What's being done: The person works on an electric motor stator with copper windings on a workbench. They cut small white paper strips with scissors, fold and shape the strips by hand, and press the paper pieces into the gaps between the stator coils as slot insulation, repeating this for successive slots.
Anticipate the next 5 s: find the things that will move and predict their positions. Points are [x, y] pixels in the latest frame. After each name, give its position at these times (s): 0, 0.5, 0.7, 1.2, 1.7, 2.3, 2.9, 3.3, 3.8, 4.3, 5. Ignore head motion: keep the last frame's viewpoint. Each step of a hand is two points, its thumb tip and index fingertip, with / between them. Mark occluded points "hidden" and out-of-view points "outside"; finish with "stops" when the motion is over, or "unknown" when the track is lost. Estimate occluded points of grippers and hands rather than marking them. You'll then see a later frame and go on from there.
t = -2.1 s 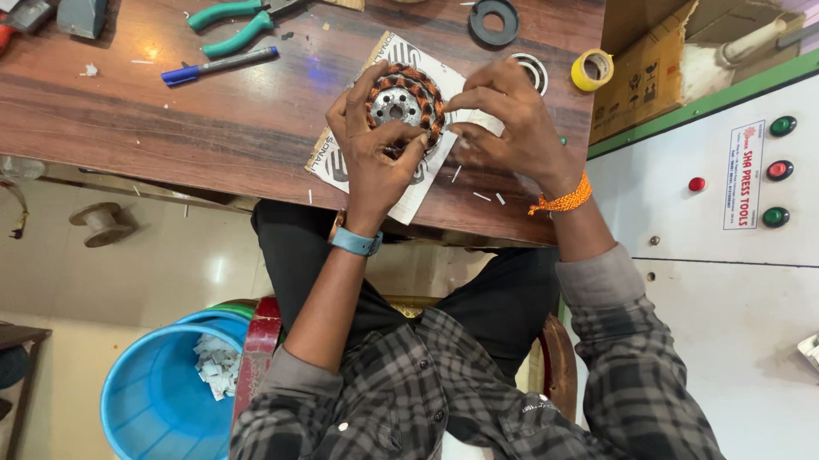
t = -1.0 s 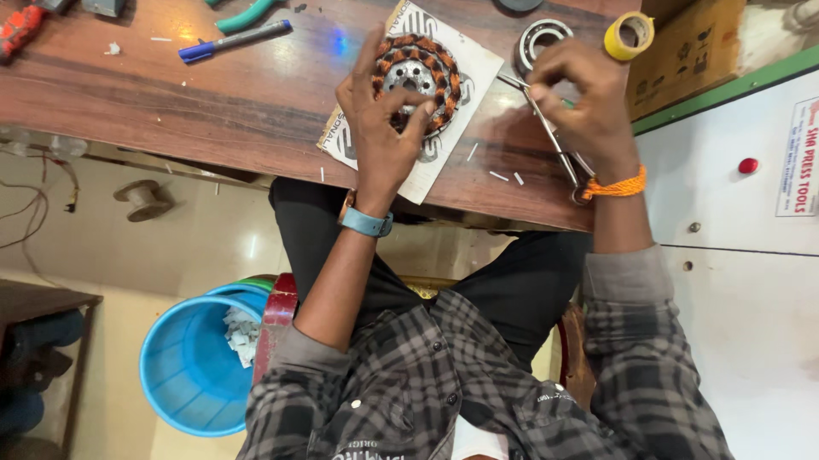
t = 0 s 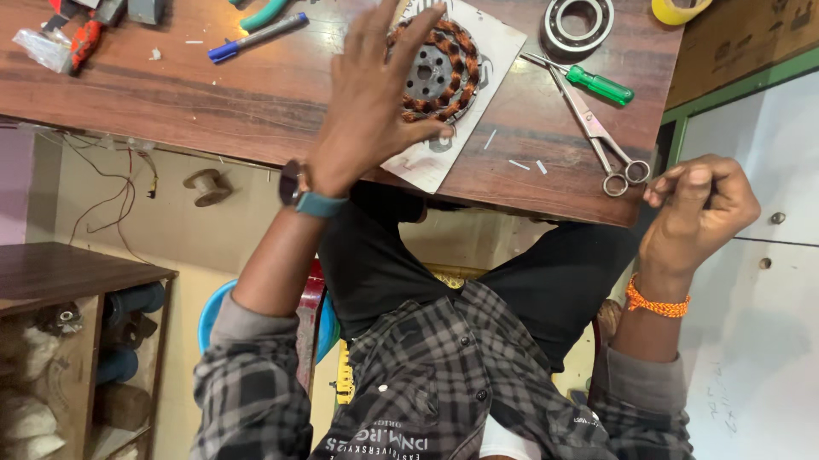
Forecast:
left hand: [442, 138]/[433, 20] [419, 135]/[413, 124] [418, 126]/[406, 124] [378, 184]/[369, 173] [398, 211]/[385, 202] [427, 104]/[413, 68] [461, 136]/[452, 122] [455, 150]/[440, 83] [464, 138]/[456, 114] [471, 138]/[462, 121] [471, 138]/[463, 133]
right hand: [700, 163]/[676, 188] [708, 167]/[685, 196] [716, 164]/[692, 192] [478, 192]/[482, 177] [442, 203]/[450, 192] [545, 164]/[538, 166] [512, 125]/[512, 128] [480, 108]/[486, 104] [477, 112]/[481, 103] [475, 114]/[480, 103] [487, 169]/[491, 119]

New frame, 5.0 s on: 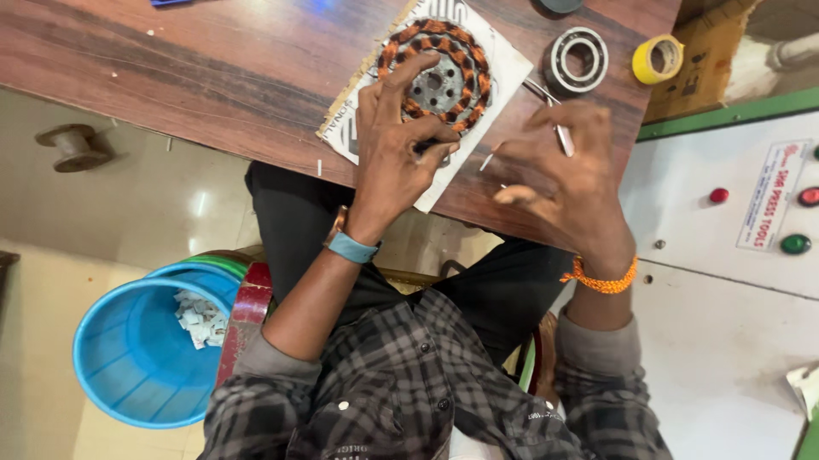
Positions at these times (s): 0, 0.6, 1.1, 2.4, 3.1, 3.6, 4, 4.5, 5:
left hand: [458, 153]/[451, 147] [452, 133]/[444, 123] [450, 138]/[447, 129] [456, 137]/[460, 125] [445, 139]/[450, 136] [451, 144]/[452, 137] [450, 147]/[454, 141] [440, 152]/[446, 142] [438, 147]/[441, 138]
right hand: [488, 194]/[500, 145] [476, 170]/[490, 127] [456, 181]/[457, 165] [450, 181]/[454, 126] [442, 179]/[445, 166] [428, 200]/[426, 171] [449, 184]/[458, 179] [527, 162]/[522, 145] [445, 152]/[455, 127]

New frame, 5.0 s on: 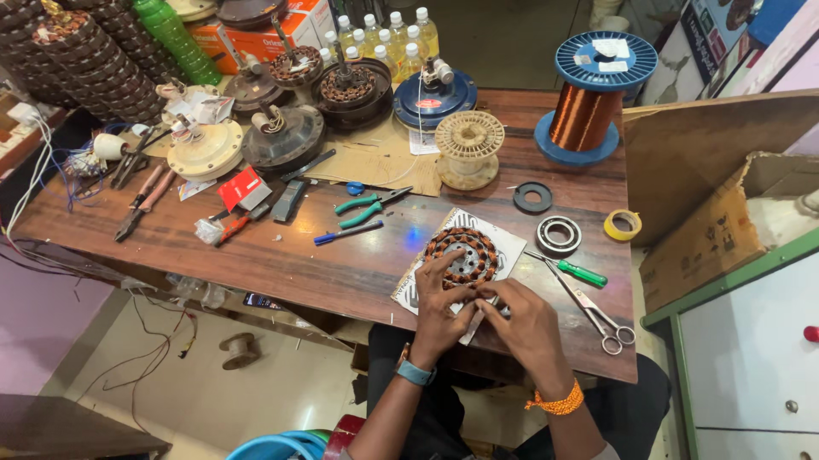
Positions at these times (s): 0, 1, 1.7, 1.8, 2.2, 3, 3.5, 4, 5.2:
steel scissors: [585, 304] [585, 304] [585, 304] [585, 304] [585, 304] [585, 304] [584, 305] [611, 375] [502, 290]
left hand: [478, 304]/[478, 296] [480, 305]/[476, 301] [448, 319]/[442, 313] [448, 321]/[442, 316] [445, 320]/[437, 317] [418, 272]/[436, 262] [441, 268]/[452, 266] [466, 250]/[471, 244] [472, 240]/[473, 233]
right hand: [478, 302]/[482, 284] [543, 333]/[548, 329] [480, 284]/[483, 270] [470, 283]/[472, 271] [480, 264]/[478, 263] [613, 275]/[619, 278] [602, 338]/[613, 293] [611, 396]/[612, 358] [530, 313]/[511, 285]

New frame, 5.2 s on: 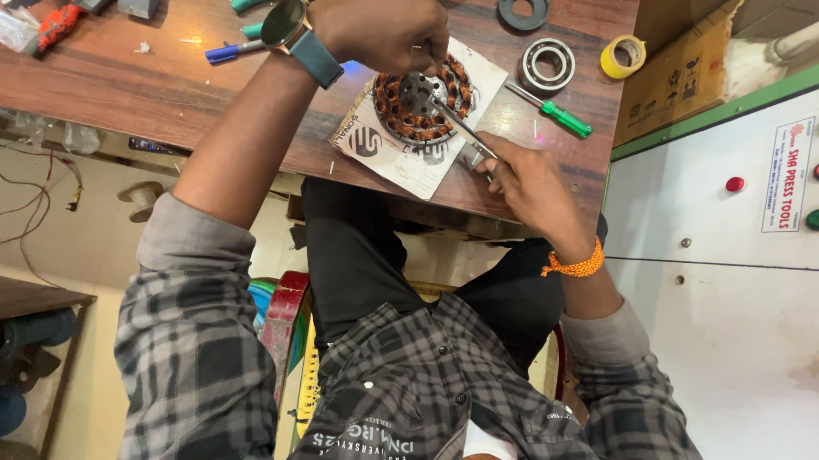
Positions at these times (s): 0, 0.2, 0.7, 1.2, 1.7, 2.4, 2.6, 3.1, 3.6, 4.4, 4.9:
steel scissors: [471, 138] [472, 133] [485, 182] [564, 141] [581, 163] stops
long white insulation strip: hidden hidden hidden hidden hidden hidden hidden outside outside [472, 294] [499, 281]
left hand: [437, 69]/[439, 58] [435, 68]/[437, 61] [437, 67]/[436, 58] [421, 58]/[409, 48] [416, 51]/[412, 42] outside outside outside outside [316, 321]/[330, 313] [505, 255]/[500, 256]
right hand: [496, 166]/[479, 131] [500, 166]/[479, 129] [500, 204]/[487, 171] [548, 136]/[550, 123] [440, 105]/[443, 97] [505, 124]/[504, 122] [550, 152]/[544, 153] [535, 167]/[530, 166] [631, 110]/[606, 62] [811, 281]/[810, 274] [539, 227]/[519, 214]

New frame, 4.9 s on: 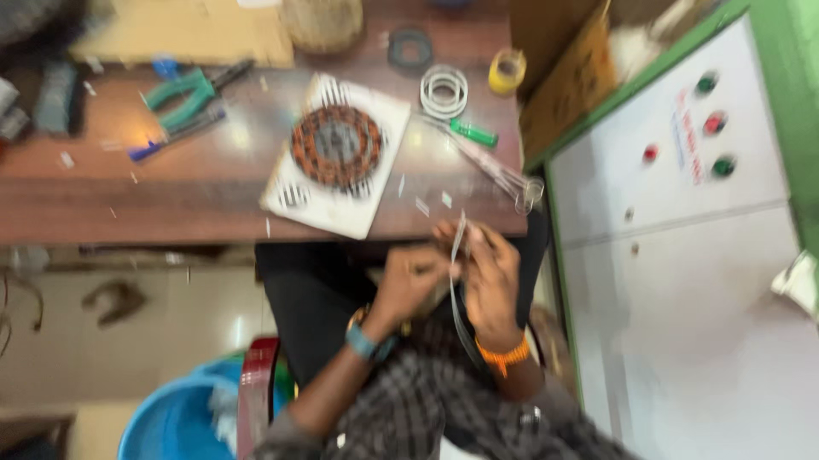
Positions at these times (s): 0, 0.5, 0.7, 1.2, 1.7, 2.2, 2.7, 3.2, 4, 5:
steel scissors: [496, 171] [496, 171] [496, 171] [496, 171] [496, 171] [496, 171] [496, 171] [496, 171] [586, 265] [458, 318]
long white insulation strip: [456, 294] [442, 292] [459, 294] [442, 310] [439, 320] [440, 311] [430, 247] [463, 251] [392, 169] [493, 225]
left hand: [456, 267]/[453, 269] [444, 263]/[443, 263] [439, 261]/[434, 259] [420, 249]/[426, 234] [427, 250]/[434, 233] [411, 239]/[410, 223] [415, 233]/[404, 206] [402, 278]/[407, 269] [373, 248]/[376, 230] [425, 287]/[436, 265]
right hand: [475, 234]/[457, 227] [448, 244]/[436, 240] [459, 238]/[447, 233] [432, 259]/[460, 211] [434, 251]/[450, 211] [430, 253]/[431, 241] [446, 252]/[448, 246] [520, 227]/[518, 224] [550, 298]/[538, 258] [493, 384]/[470, 359]

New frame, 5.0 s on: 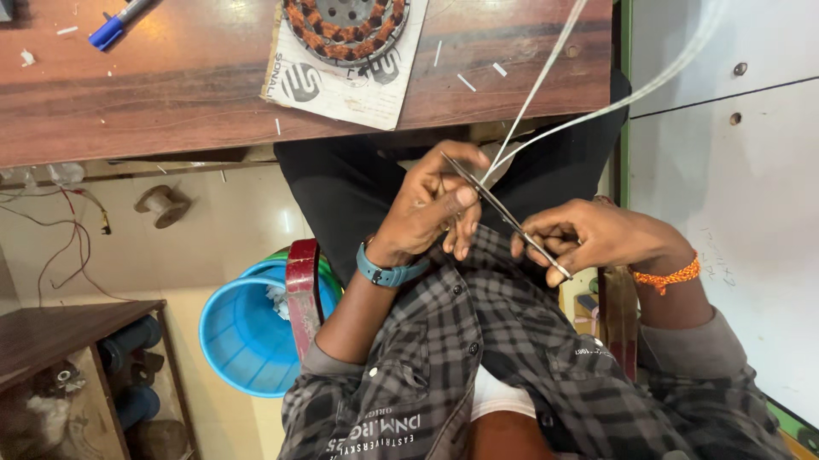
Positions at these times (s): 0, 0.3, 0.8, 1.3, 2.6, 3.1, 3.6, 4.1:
steel scissors: [508, 218] [516, 221] [527, 227] [503, 230] [571, 81] [577, 75] [578, 75] [550, 101]
long white insulation strip: [563, 102] [608, 151] [566, 159] [504, 169] [497, 207] [513, 201] [514, 212] [491, 206]
left hand: [471, 189]/[485, 160] [484, 202]/[507, 194] [508, 206]/[521, 203] [475, 220]/[484, 217] [467, 140]/[461, 97] [481, 135]/[481, 101] [479, 131]/[484, 107] [449, 115]/[395, 71]
right hand: [547, 289]/[520, 261] [563, 285]/[507, 254] [558, 313]/[524, 264] [535, 307]/[493, 260] [480, 144]/[500, 114] [490, 148]/[531, 56] [492, 149]/[530, 62] [469, 136]/[500, 76]

